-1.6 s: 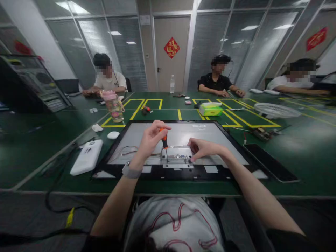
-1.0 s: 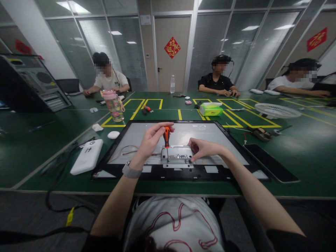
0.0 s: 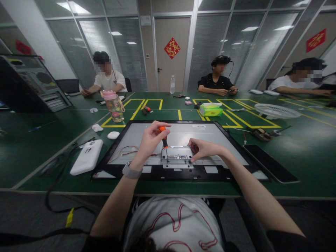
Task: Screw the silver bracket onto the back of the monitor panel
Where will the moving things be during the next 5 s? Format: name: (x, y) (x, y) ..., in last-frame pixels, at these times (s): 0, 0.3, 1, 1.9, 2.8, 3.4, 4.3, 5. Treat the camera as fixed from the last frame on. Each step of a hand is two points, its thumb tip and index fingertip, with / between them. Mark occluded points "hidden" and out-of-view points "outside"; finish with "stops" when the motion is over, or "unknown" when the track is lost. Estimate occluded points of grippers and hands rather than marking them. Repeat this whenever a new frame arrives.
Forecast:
left hand: (170, 130)/(170, 127) (165, 127)/(170, 124) (163, 127)/(171, 131) (161, 124)/(167, 122) (164, 127)/(170, 127) stops

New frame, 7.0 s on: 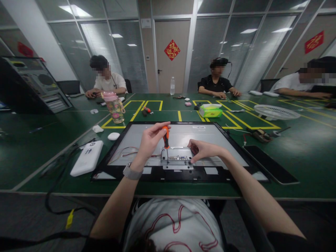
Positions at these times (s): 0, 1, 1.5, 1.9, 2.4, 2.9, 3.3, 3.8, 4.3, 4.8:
left hand: (166, 130)/(169, 124) (166, 130)/(170, 128) (171, 133)/(172, 127) (168, 131)/(171, 128) (167, 131)/(171, 129) (165, 128)/(172, 127) (169, 132)/(171, 131) (163, 128)/(170, 130) (169, 131)/(170, 130) (163, 127)/(170, 127)

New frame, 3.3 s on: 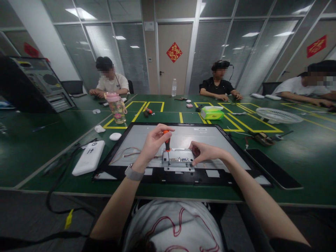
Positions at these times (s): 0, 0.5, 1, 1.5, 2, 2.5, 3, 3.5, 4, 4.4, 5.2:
left hand: (171, 133)/(174, 132) (165, 129)/(173, 131) (171, 132)/(172, 131) (165, 128)/(172, 128) (167, 128)/(173, 125) (165, 129)/(173, 127) (165, 129)/(172, 127) (173, 136)/(176, 125) (174, 135)/(173, 130) (169, 130)/(173, 132) (178, 142)/(179, 134)

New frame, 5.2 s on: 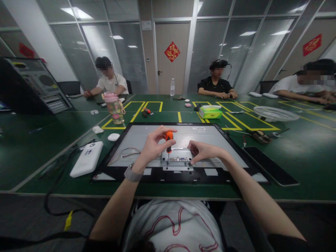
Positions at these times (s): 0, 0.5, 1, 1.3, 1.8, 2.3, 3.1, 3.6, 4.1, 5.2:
orange and black screwdriver: (169, 145) (175, 144) (180, 147) (179, 146) (180, 147) (180, 148) (180, 148) (181, 146) (186, 146) (182, 144)
left hand: (176, 142)/(177, 133) (175, 135)/(174, 129) (181, 141)/(181, 134) (180, 140)/(180, 133) (182, 141)/(182, 134) (182, 142)/(182, 134) (182, 143)/(183, 134) (185, 138)/(180, 134) (188, 133)/(186, 134) (186, 129)/(187, 135)

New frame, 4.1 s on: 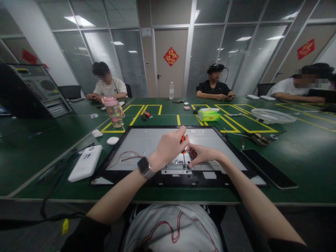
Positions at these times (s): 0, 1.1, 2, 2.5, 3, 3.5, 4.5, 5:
left hand: (185, 136)/(184, 137) (184, 132)/(185, 138) (184, 135)/(181, 141) (183, 135)/(178, 141) (184, 134)/(186, 133) (181, 132)/(187, 132) (182, 133)/(191, 133) (185, 136)/(191, 134)

